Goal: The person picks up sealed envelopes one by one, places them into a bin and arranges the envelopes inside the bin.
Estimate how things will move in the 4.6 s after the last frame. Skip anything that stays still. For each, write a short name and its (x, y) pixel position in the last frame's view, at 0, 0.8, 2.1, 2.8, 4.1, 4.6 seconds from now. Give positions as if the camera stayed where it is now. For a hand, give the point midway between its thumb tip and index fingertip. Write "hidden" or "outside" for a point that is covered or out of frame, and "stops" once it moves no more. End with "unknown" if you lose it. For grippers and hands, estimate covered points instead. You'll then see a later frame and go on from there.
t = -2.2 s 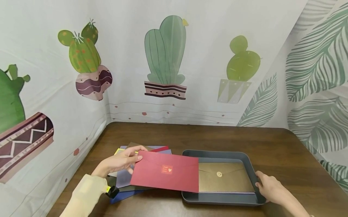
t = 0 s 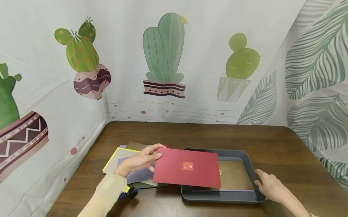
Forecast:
dark red envelope with heart sticker: (187, 168) (193, 168) (204, 169) (210, 171) (220, 174) (220, 174)
left hand: (161, 153) (167, 155) (178, 156) (184, 158) (185, 157) (169, 153)

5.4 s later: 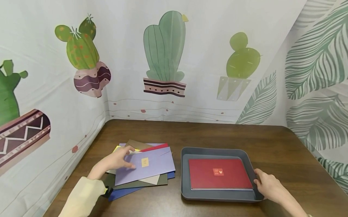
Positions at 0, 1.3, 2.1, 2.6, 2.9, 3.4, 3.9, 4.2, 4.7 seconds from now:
lavender envelope with gold sticker: (145, 165) (144, 163) (144, 161) (140, 159) (140, 158) (141, 157) (143, 157) (145, 158) (151, 158)
left hand: (133, 159) (122, 161) (122, 151) (119, 150) (118, 150) (120, 149) (122, 150) (124, 150) (128, 151)

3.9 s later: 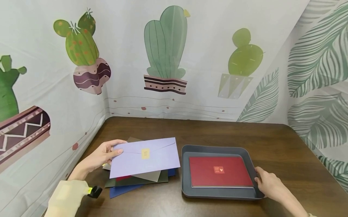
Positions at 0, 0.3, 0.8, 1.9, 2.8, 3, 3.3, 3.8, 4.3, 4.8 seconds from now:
lavender envelope with gold sticker: (145, 157) (147, 158) (152, 159) (162, 161) (169, 162) (171, 162) (172, 163) (174, 164) (179, 163) (186, 165)
left hand: (122, 148) (124, 148) (129, 149) (141, 149) (146, 151) (147, 152) (149, 151) (149, 150) (153, 151) (159, 152)

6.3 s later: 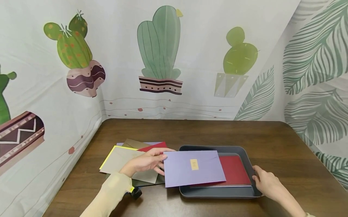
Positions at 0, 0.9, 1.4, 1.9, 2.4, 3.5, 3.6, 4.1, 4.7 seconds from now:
lavender envelope with gold sticker: (194, 168) (201, 167) (209, 167) (217, 169) stops
beige envelope with gold sticker: (125, 160) (125, 160) (125, 160) (125, 160) (125, 160) (125, 160) (125, 160) (129, 166) (130, 165)
left hand: (168, 154) (176, 155) (182, 154) (183, 155) (170, 153) (121, 149) (120, 149) (120, 152) (117, 151)

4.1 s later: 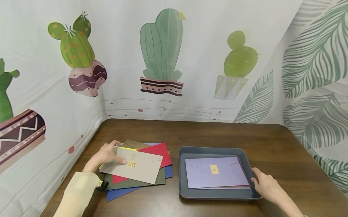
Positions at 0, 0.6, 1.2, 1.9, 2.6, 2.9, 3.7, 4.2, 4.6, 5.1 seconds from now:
beige envelope with gold sticker: (132, 165) (132, 164) (133, 167) (131, 167) (132, 161) (133, 160) (134, 160) (135, 160) (138, 160) (141, 161)
left hand: (120, 152) (116, 151) (113, 153) (111, 154) (110, 151) (110, 150) (111, 150) (112, 151) (113, 151) (115, 152)

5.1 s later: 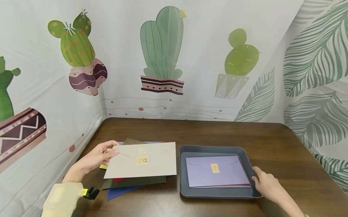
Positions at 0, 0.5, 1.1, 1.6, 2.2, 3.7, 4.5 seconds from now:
beige envelope with gold sticker: (142, 160) (145, 160) (149, 161) (154, 162) (158, 162) (170, 165) (175, 166)
left hand: (116, 151) (118, 150) (122, 150) (127, 150) (130, 150) (143, 151) (149, 152)

